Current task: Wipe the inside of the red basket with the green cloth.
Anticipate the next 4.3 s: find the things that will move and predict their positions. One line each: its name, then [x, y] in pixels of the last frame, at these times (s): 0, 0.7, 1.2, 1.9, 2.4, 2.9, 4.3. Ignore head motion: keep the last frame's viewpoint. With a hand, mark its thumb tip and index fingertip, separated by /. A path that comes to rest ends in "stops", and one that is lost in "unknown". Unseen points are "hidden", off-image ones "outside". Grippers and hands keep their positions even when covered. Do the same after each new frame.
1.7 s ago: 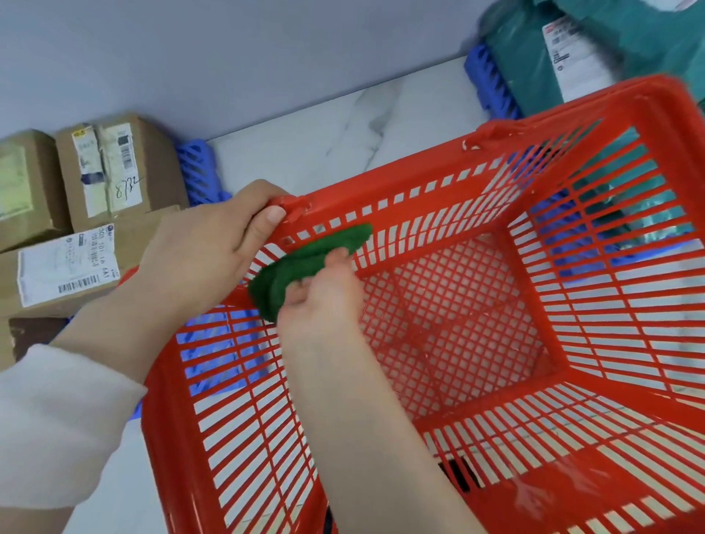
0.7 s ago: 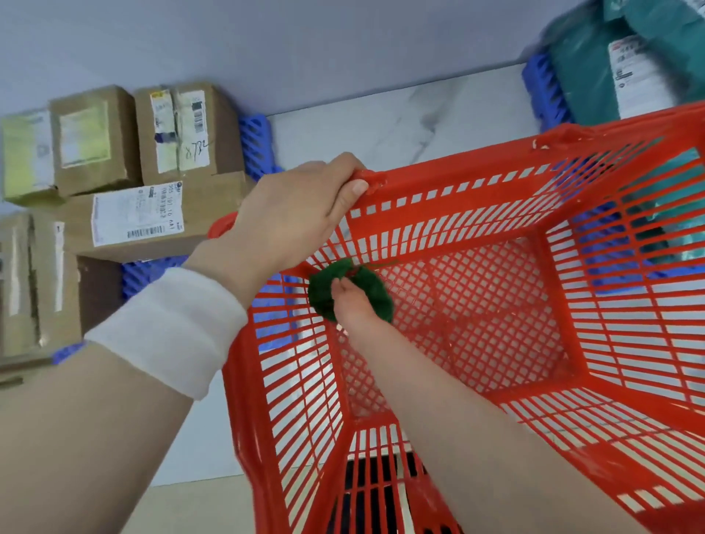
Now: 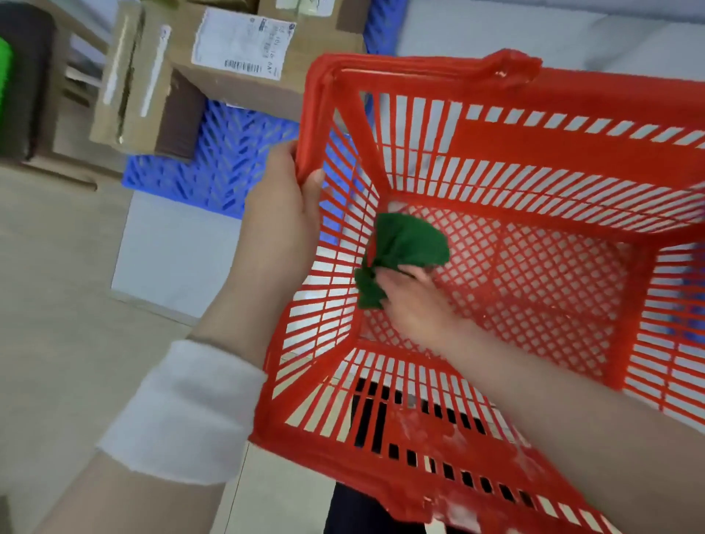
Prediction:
red plastic basket: [496, 288] [480, 297] [514, 300] [487, 296] [487, 292] [486, 289] [482, 300]
green cloth: [399, 253] [406, 274] [476, 297] [489, 325] [496, 338] [548, 344] [568, 281]
left hand: [317, 164]/[309, 144] [318, 163]/[309, 140] [441, 300]/[446, 225] [414, 340]/[429, 254] [412, 329]/[424, 246] [416, 328]/[420, 241] [502, 291]/[479, 222]
right hand: [382, 297]/[369, 277] [429, 327]/[405, 326] [490, 357]/[451, 333] [499, 367]/[452, 353] [500, 362]/[455, 355] [566, 393]/[528, 379] [588, 285]/[588, 259]

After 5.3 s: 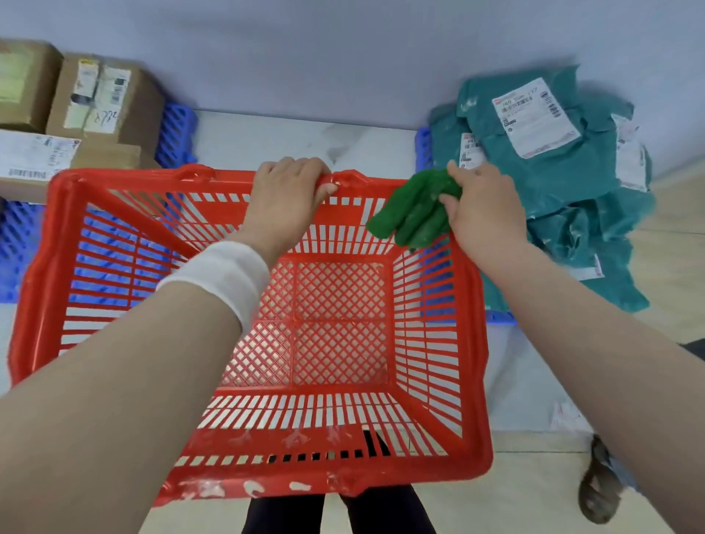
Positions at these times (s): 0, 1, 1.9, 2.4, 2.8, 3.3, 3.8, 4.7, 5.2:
red plastic basket: [264, 325] [240, 352] [259, 344] [256, 345] [240, 355] [243, 365] [249, 364] [244, 372] [244, 376]
green cloth: [416, 207] [478, 438] [279, 478] [252, 488] outside [210, 473] [218, 468] [196, 470] [210, 484]
left hand: [334, 178]/[322, 173] [253, 338]/[252, 286] [137, 459]/[153, 444] [138, 458]/[157, 440] [110, 459]/[130, 465] [111, 453]/[116, 464] [114, 458]/[134, 437] [115, 453]/[136, 440] [114, 453]/[128, 450]
right hand: [443, 191]/[450, 161] [496, 450]/[524, 413] [277, 501]/[295, 444] [251, 458]/[275, 430] outside [197, 512]/[198, 439] [192, 452]/[217, 426] [187, 491]/[188, 442] [180, 500]/[195, 462]

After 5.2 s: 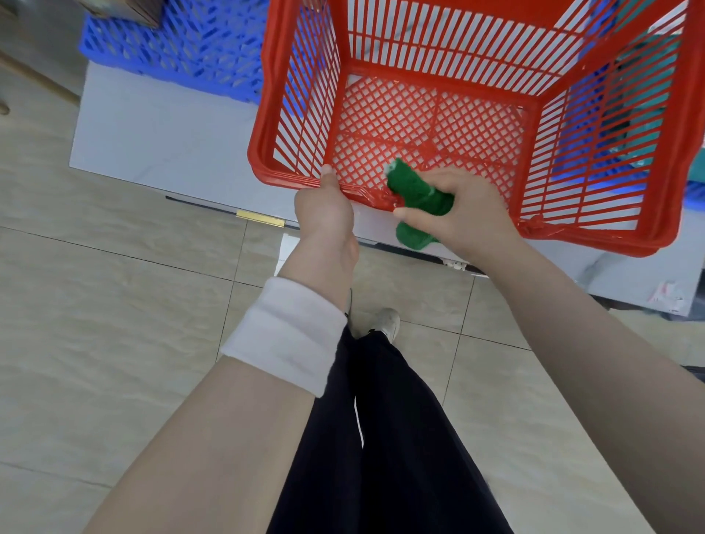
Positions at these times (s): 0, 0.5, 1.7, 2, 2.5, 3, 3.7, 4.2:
red plastic basket: [465, 112] [464, 114] [473, 110] [473, 109] [469, 108] [482, 83] [467, 77] [465, 75]
green cloth: [416, 204] [411, 204] [437, 213] [471, 222] [490, 222] [494, 211] [438, 212] [365, 188]
left hand: [329, 170]/[337, 173] [329, 169]/[338, 173] [325, 170]/[336, 173] [328, 169]/[333, 171] [327, 166]/[331, 168] [340, 168]/[353, 160] [347, 181]/[358, 165] [342, 173]/[360, 158]
right hand: [395, 207]/[400, 189] [411, 207]/[401, 179] [446, 206]/[447, 191] [466, 211]/[468, 193] [500, 230]/[492, 195] [501, 191]/[483, 186] [425, 197]/[411, 199] [358, 178]/[346, 182]

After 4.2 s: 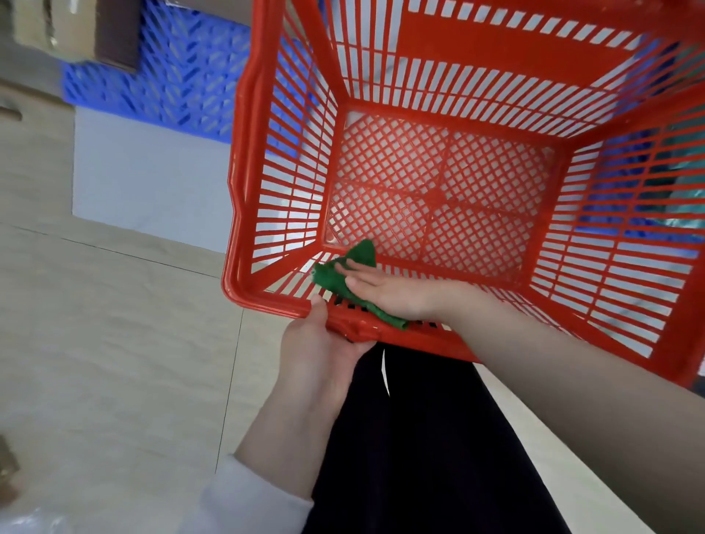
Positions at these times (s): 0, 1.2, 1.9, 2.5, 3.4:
red plastic basket: [460, 185] [472, 191] [471, 187] [478, 191] [485, 186]
green cloth: [352, 281] [418, 303] [421, 307] [368, 303] [440, 297]
left hand: [322, 290]/[339, 279] [321, 291]/[336, 285] [321, 290]/[337, 286] [323, 293]/[349, 284] [352, 286]/[378, 290]
right hand: [343, 280]/[335, 266] [413, 287]/[397, 268] [415, 301]/[398, 272] [369, 310]/[346, 279] [440, 294]/[422, 272]

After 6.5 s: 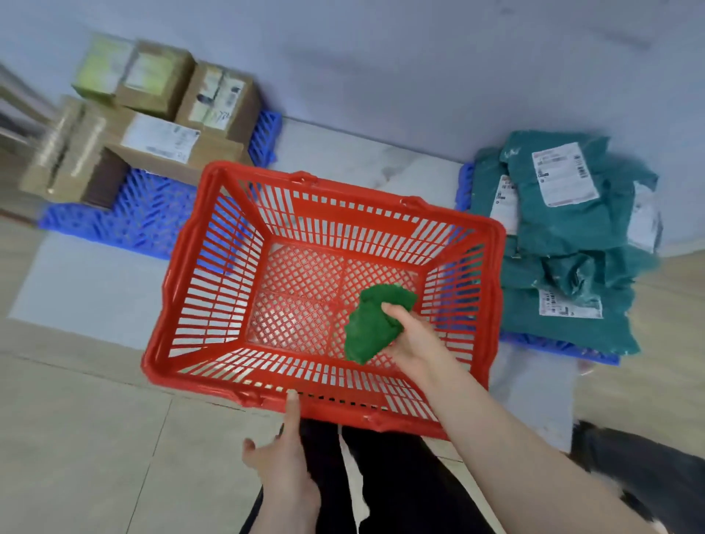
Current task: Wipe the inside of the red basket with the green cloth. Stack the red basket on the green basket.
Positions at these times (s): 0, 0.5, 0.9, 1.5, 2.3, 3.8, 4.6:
red plastic basket: [331, 303] [322, 307] [315, 307] [330, 304] [254, 302] outside outside
green cloth: [376, 320] [372, 334] [438, 362] [502, 367] [458, 348] outside outside
left hand: [289, 397]/[260, 423] [204, 280]/[154, 285] [184, 245]/[147, 243] [172, 240]/[190, 265] [35, 261]/[60, 282] outside outside
right hand: [377, 307]/[373, 300] [385, 321]/[384, 303] [444, 343]/[456, 318] [485, 317]/[494, 330] [434, 301]/[438, 310] outside outside

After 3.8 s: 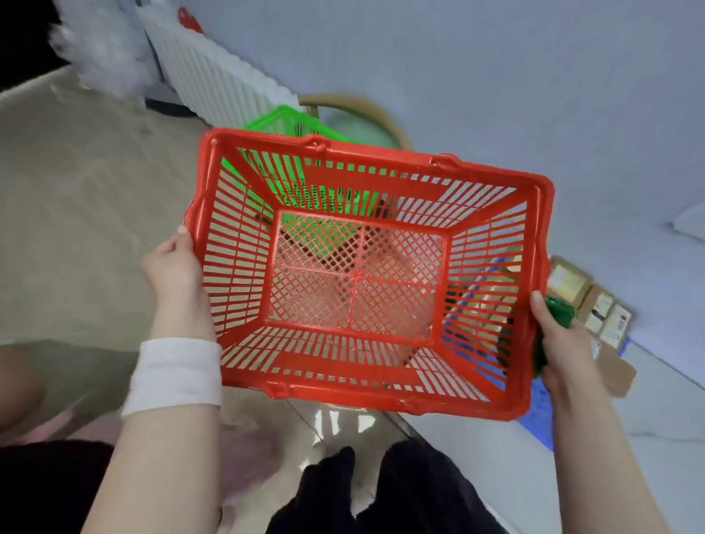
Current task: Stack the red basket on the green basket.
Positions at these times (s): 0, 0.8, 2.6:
red plastic basket: [363, 275] [297, 119] [286, 122]
green cloth: [549, 328] [426, 169] [352, 149]
left hand: [184, 224]/[200, 229] [164, 44]/[174, 54] [232, 79]/[233, 96]
right hand: [533, 292]/[528, 302] [417, 139]/[416, 159] [356, 131]/[356, 151]

